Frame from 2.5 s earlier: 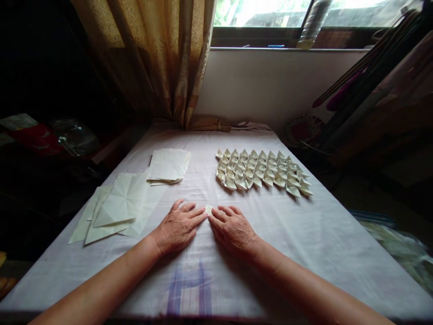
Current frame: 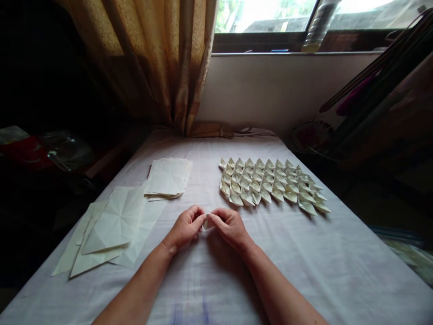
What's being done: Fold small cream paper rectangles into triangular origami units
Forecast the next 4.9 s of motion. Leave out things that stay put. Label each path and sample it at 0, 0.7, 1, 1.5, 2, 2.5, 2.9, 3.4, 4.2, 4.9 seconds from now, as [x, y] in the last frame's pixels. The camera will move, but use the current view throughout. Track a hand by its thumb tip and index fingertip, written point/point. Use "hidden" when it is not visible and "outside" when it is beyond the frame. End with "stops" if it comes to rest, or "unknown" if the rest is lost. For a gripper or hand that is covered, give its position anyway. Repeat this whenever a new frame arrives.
small cream folded origami unit: [206, 222] [207, 221] [210, 223] [207, 225] [206, 222] [207, 223] [207, 211] [208, 219] stops
left hand: [210, 216]/[204, 220] [208, 221]/[205, 229] [209, 224]/[204, 231] [207, 219]/[204, 233] [206, 215]/[206, 220] [205, 215]/[207, 217] [196, 207]/[196, 210] [200, 217]/[202, 212] [205, 228]/[208, 225] [205, 216]/[201, 220]
right hand: [210, 216]/[209, 224] [210, 216]/[212, 225] [213, 213]/[215, 222] [212, 215]/[214, 227] [209, 218]/[211, 227] [209, 216]/[210, 224] [218, 207]/[217, 213] [214, 212]/[212, 217] [211, 224]/[210, 224] [209, 216]/[212, 223]

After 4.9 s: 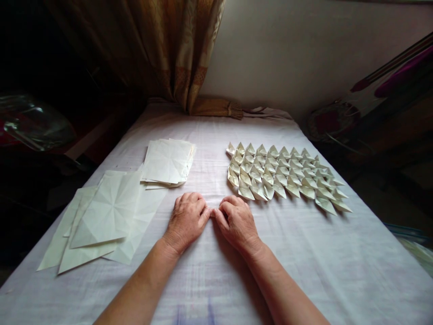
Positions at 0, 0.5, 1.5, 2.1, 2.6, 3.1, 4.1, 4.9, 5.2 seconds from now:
small cream folded origami unit: [212, 213] [211, 212] [211, 211] [213, 213] [209, 213] [216, 217] [217, 222] [213, 226] [213, 225]
left hand: [210, 209]/[206, 213] [206, 206]/[203, 207] [202, 205]/[201, 204] [206, 217]/[210, 203] [196, 218]/[198, 206] [207, 221]/[209, 221] [214, 225]/[213, 218] [207, 229]/[203, 238] [205, 230]/[203, 237]
right hand: [215, 209]/[218, 217] [217, 207]/[221, 211] [222, 231]/[216, 214] [221, 233]/[215, 216] [222, 234]/[215, 218] [236, 221]/[233, 210] [226, 219]/[223, 222] [223, 226]/[218, 229] [222, 225]/[216, 228]

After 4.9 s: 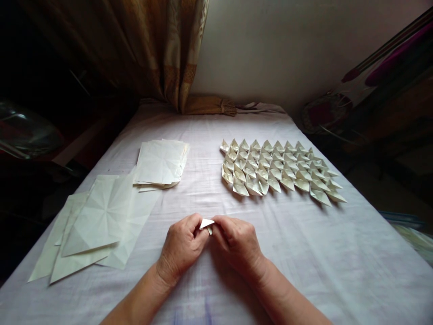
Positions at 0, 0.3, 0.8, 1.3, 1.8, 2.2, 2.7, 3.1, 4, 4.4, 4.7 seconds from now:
small cream folded origami unit: [207, 225] [207, 224] [208, 224] [208, 227] [208, 223] [204, 218] [265, 191] [309, 199] [303, 196] stops
left hand: [202, 229]/[198, 238] [200, 229]/[198, 237] [208, 224]/[208, 227] [205, 227]/[208, 232] [206, 219]/[205, 225] [202, 213]/[203, 225] [188, 204]/[191, 206] [186, 204]/[190, 202] stops
right hand: [217, 225]/[213, 227] [217, 224]/[211, 227] [214, 223]/[216, 226] [215, 224]/[216, 228] [216, 220]/[216, 227] [211, 229]/[209, 232] [273, 208]/[268, 205] [312, 207]/[309, 206] [305, 202]/[304, 202] [304, 203]/[304, 198] [308, 204]/[309, 195]

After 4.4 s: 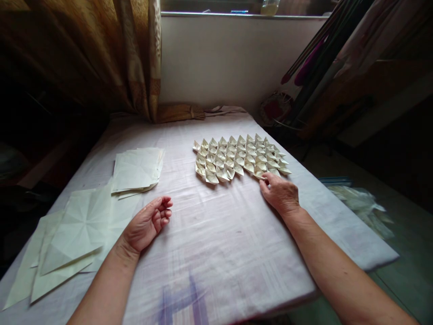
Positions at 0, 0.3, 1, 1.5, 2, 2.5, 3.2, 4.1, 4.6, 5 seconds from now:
cream rectangular paper sheet: [137, 169] [137, 169] [137, 169] [135, 170] [152, 182] [182, 213] [189, 216] stops
left hand: [161, 202]/[168, 199] [162, 202]/[167, 199] [116, 193]/[114, 195] [120, 191]/[119, 192] [161, 209]/[157, 188] [166, 242]/[178, 238] [178, 220]/[183, 207] [193, 237]/[193, 213] stops
right hand: [262, 181]/[262, 177] [263, 181]/[264, 174] [148, 193]/[142, 180] [146, 187]/[149, 188] [165, 202]/[164, 201] [206, 229]/[203, 233] [201, 202]/[203, 206] [200, 197]/[206, 204] [201, 195]/[206, 200] [205, 197]/[203, 195]

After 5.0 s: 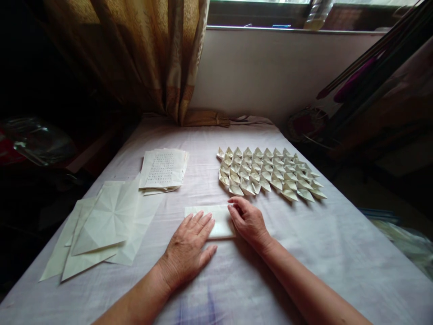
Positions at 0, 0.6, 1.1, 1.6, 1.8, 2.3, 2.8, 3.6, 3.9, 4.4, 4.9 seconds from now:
cream rectangular paper sheet: [212, 222] [209, 223] [209, 225] [209, 225] [210, 227] [209, 227] [209, 236] [201, 233] stops
left hand: [214, 246]/[216, 222] [213, 245]/[216, 222] [204, 269]/[215, 241] [187, 271]/[194, 245] [191, 256]/[190, 251] [188, 250]/[182, 254] [203, 252]/[211, 254] [189, 241]/[190, 222] [197, 251]/[204, 237] [205, 259]/[207, 236] [204, 258]/[208, 236]
right hand: [230, 207]/[227, 205] [227, 249]/[219, 242] [237, 252]/[225, 244] [239, 247]/[229, 246] [238, 243]/[233, 245] [236, 234]/[237, 240] [226, 267]/[221, 250] [216, 222]/[219, 229] [212, 221]/[218, 229] [212, 220]/[217, 228] [212, 220]/[214, 218]

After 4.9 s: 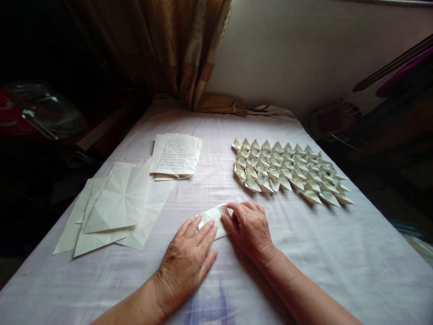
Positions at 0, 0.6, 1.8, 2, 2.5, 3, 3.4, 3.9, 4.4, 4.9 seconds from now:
cream rectangular paper sheet: [214, 222] [214, 222] [214, 223] [214, 222] [214, 223] [214, 223] [231, 216] [225, 232] [226, 230] [228, 228]
left hand: [216, 250]/[221, 228] [215, 250]/[220, 228] [196, 259]/[204, 238] [199, 246]/[204, 231] [208, 227]/[202, 215] [209, 232]/[200, 222] [215, 220]/[218, 219] [225, 254]/[223, 249] [228, 244]/[223, 246] [230, 240]/[222, 244]
right hand: [225, 213]/[227, 210] [226, 213]/[229, 212] [233, 227]/[233, 217] [233, 226]/[233, 217] [231, 230]/[233, 211] [231, 230]/[232, 211] [241, 233]/[240, 214] [241, 242]/[236, 246] [244, 241]/[243, 244] [246, 240]/[244, 244]

